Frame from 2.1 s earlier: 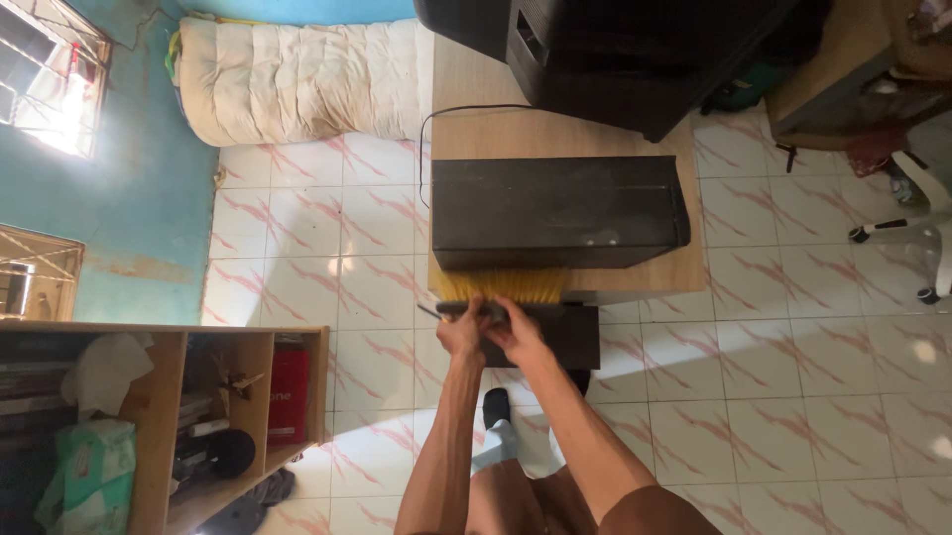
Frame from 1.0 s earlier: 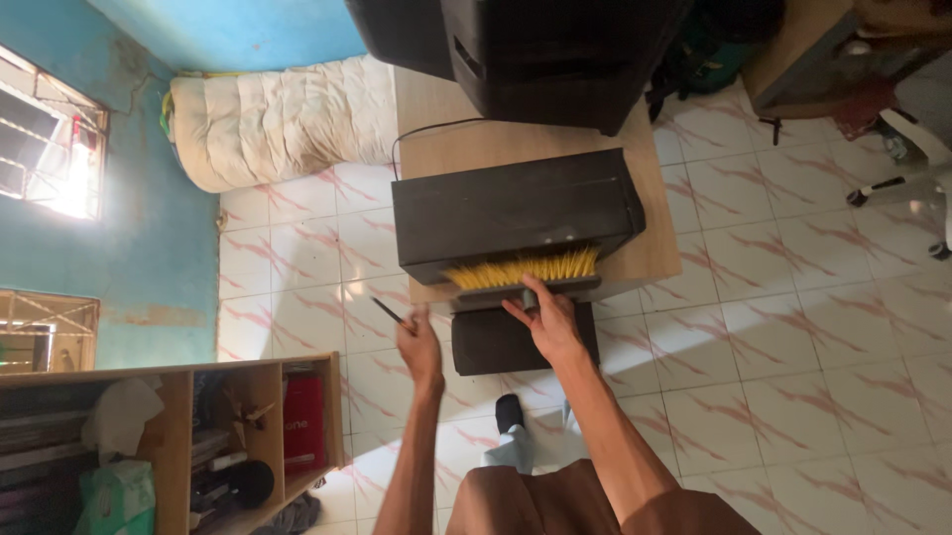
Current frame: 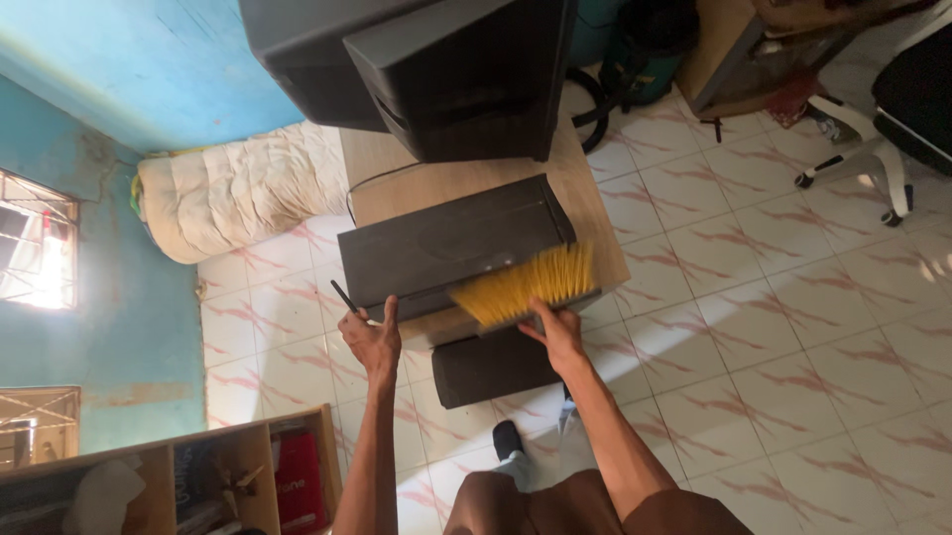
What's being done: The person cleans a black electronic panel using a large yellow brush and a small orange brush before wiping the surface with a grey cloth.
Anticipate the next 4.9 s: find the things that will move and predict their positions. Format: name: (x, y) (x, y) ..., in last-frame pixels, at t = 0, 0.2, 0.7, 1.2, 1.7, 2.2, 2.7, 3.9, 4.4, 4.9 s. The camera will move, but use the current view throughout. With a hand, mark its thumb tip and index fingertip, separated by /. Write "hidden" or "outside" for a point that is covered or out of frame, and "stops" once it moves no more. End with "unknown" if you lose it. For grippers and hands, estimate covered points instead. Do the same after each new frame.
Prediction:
large yellow-bristled broom head: (527, 291) (545, 320) (548, 245) (642, 216) (592, 237) (559, 256) (557, 223) (575, 265) (576, 225) (548, 233)
small orange fan brush: (348, 300) (350, 299) (368, 288) (475, 233) (484, 237) (498, 237) (488, 263) (487, 276) (494, 275) (483, 311)
left hand: (395, 299)/(367, 314) (398, 301)/(368, 316) (403, 292)/(382, 303) (490, 240)/(482, 264) (496, 241)/(497, 246) (519, 243)/(511, 257) (503, 268)/(502, 284) (504, 287)/(502, 293) (507, 286)/(507, 295) (505, 318)/(506, 318)
right hand: (533, 301)/(533, 301) (541, 321)/(546, 323) (561, 254)/(568, 238) (665, 201)/(655, 207) (604, 222)/(594, 225) (563, 254)/(567, 257) (578, 209)/(564, 220) (576, 257)/(580, 255) (597, 208)/(577, 218) (577, 246)/(568, 224)

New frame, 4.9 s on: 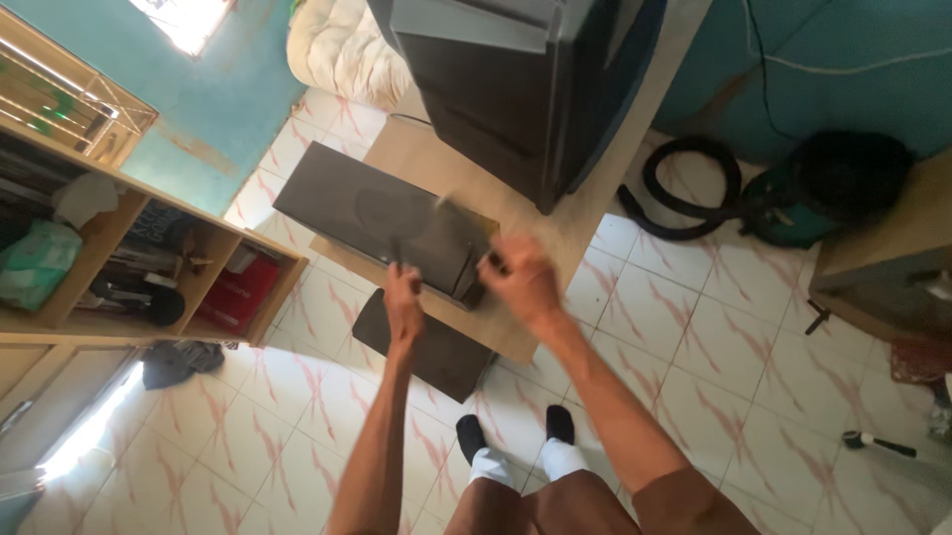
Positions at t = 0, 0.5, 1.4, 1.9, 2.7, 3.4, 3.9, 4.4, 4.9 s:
large yellow-bristled broom head: (467, 238) (481, 219) (374, 215) (257, 282) (330, 236) (287, 188) (282, 185) (315, 173) (332, 180)
small orange fan brush: (397, 256) (324, 352) hidden hidden (348, 245) (367, 223) (328, 215) (338, 212) (334, 202)
left hand: (407, 275)/(414, 276) (336, 364)/(353, 361) (309, 341)/(331, 347) (267, 318)/(269, 299) (357, 292)/(326, 239) (268, 217)/(260, 193) (264, 194)/(271, 187) (291, 180)/(315, 179) (320, 199)/(318, 187)
right hand: (481, 268)/(493, 245) (484, 257)/(500, 233) (369, 248)/(389, 239) (281, 302)/(294, 265) (371, 246)/(368, 246) (379, 206)/(380, 209) (335, 205)/(342, 205) (340, 204)/(347, 203) (334, 194)/(342, 196)

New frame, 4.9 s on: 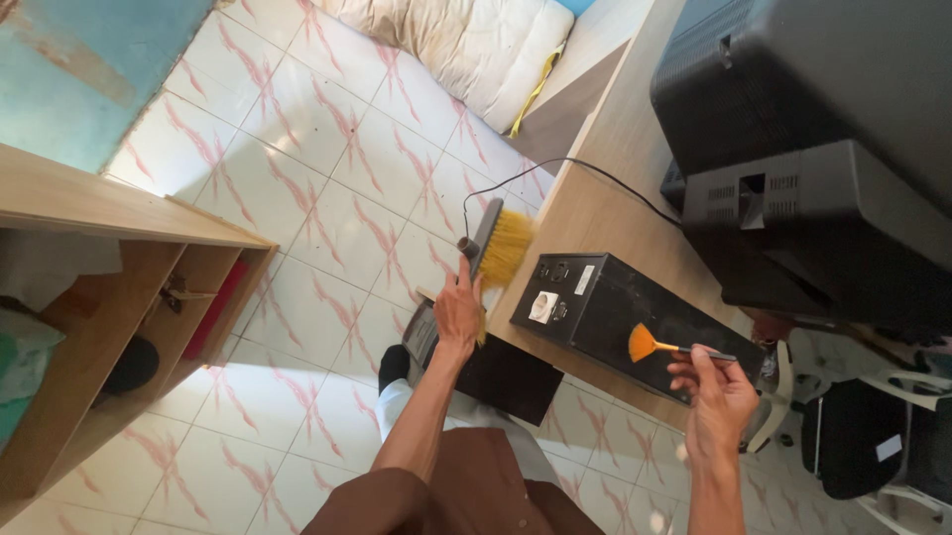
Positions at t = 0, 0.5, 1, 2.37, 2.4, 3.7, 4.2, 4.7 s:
large yellow-bristled broom head: (495, 256) (577, 289) (535, 260) (527, 323) (536, 327) (567, 336) (614, 332) (535, 322)
small orange fan brush: (672, 349) (697, 343) (722, 388) (775, 408) (770, 414) (679, 436) stops
black electronic unit with white stickers: (640, 327) (640, 327) (624, 329) (667, 347) stops
left hand: (481, 281)/(464, 259) (550, 303)/(533, 278) (525, 285)/(511, 271) (523, 334)/(499, 318) (533, 336)/(509, 318) (564, 354)/(546, 338) (592, 350)/(585, 343) (540, 340)/(518, 321)
right hand: (698, 351)/(694, 349) (720, 356)/(717, 352) (752, 400)/(743, 401) (806, 428)/(796, 426) (802, 435)/(792, 434) (709, 450)/(706, 453) (705, 442)/(700, 443) (704, 444)/(700, 444)

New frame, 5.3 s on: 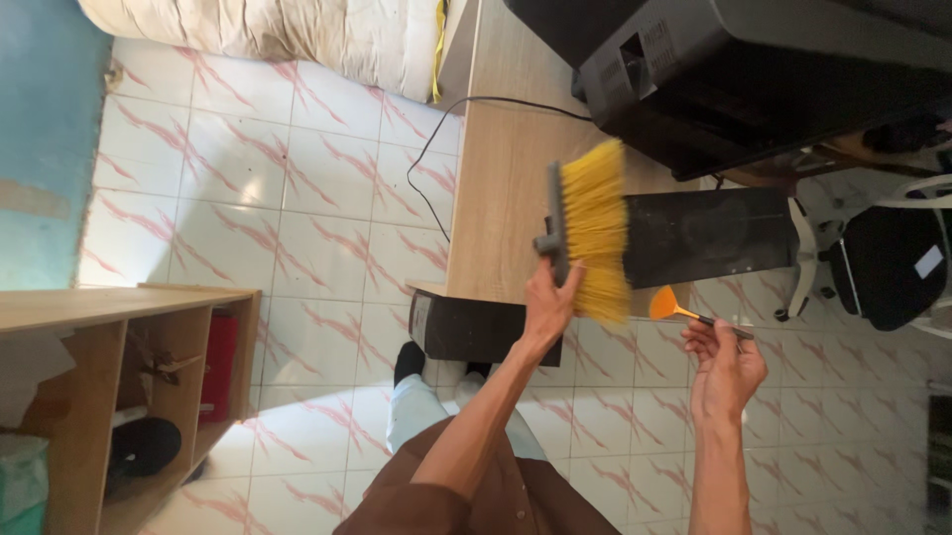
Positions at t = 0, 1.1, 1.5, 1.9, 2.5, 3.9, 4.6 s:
large yellow-bristled broom head: (586, 230) (467, 278) (481, 270) (507, 259) (512, 240) (499, 200) (501, 199)
small orange fan brush: (692, 315) (566, 274) (557, 268) (557, 281) (572, 289) (558, 315) (538, 291)
left hand: (579, 264)/(566, 256) (472, 298)/(453, 289) (483, 299)/(460, 283) (504, 287)/(483, 270) (495, 256)/(491, 231) (476, 190)/(485, 178) (479, 192)/(487, 178)
right hand: (721, 324)/(714, 324) (565, 286)/(561, 276) (553, 276)/(553, 270) (555, 283)/(547, 272) (565, 296)/(559, 286) (553, 312)/(544, 310) (537, 293)/(533, 281)

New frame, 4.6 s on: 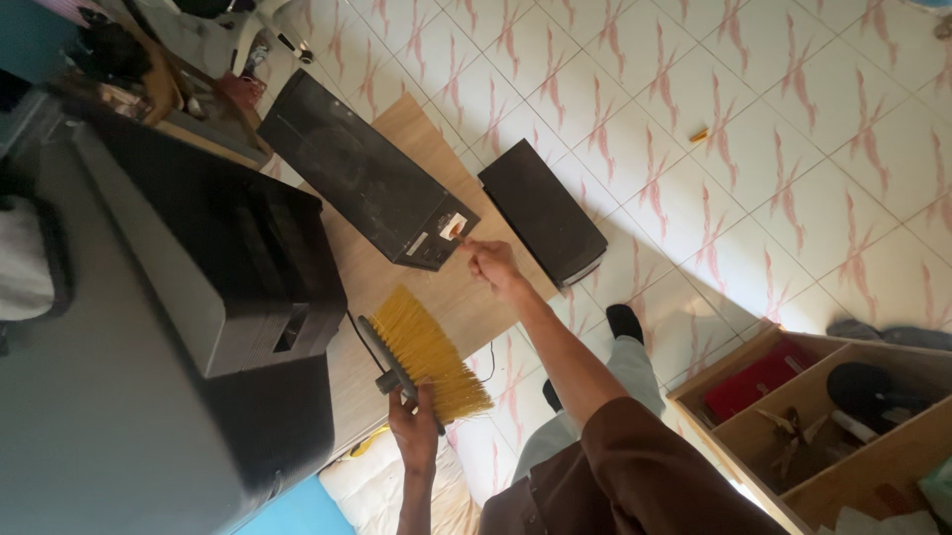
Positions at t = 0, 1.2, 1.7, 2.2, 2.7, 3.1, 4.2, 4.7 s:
small orange fan brush: (466, 242) (440, 250) (487, 221) (448, 247) (453, 234) (426, 259) (464, 257) (443, 261)
right hand: (467, 243)/(462, 253) (456, 251)/(454, 251) (487, 237)/(480, 238) (461, 257)/(459, 261) (463, 254)/(456, 249) (442, 262)/(439, 261) (468, 263)/(462, 266) (457, 275)/(452, 278)

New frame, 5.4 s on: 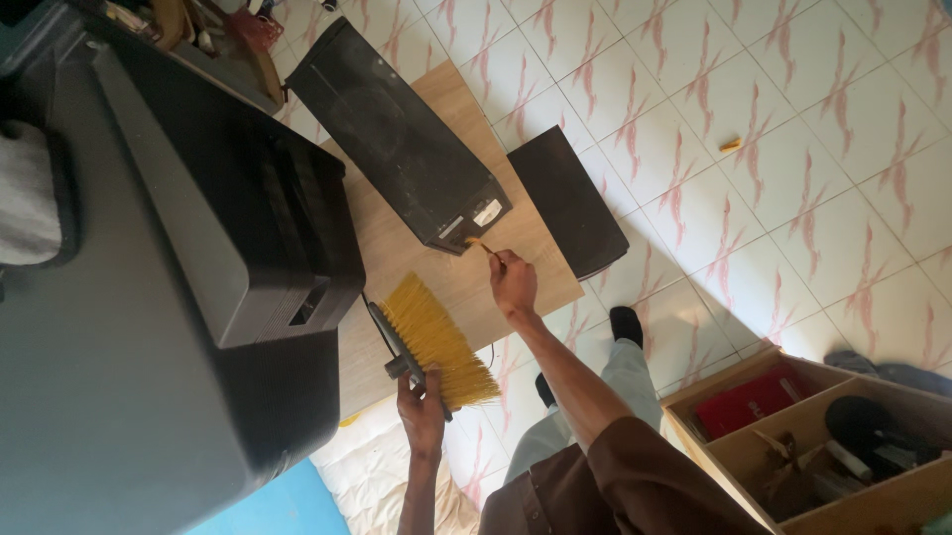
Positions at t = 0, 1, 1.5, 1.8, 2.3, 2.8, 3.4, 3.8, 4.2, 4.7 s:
large yellow-bristled broom head: (427, 346) (428, 349) (429, 349) (431, 346) (432, 346) (445, 325) (431, 334) (432, 346) stops
small orange fan brush: (486, 250) (472, 262) (485, 253) (493, 256) (478, 258) (516, 293) (505, 266) (498, 253) (492, 263) (511, 245)
left hand: (433, 368)/(426, 363) (434, 370)/(427, 367) (434, 370)/(424, 365) (434, 368)/(426, 365) (435, 368)/(428, 364) (449, 358)/(440, 343) (436, 364)/(431, 355) (435, 370)/(430, 364) stops
right hand: (491, 257)/(492, 260) (486, 273)/(480, 273) (494, 263)/(486, 266) (498, 267)/(493, 266) (490, 263)/(485, 267) (512, 299)/(514, 299) (512, 270)/(511, 273) (508, 259)/(503, 262) (506, 262)/(499, 262) (519, 248)/(522, 256)

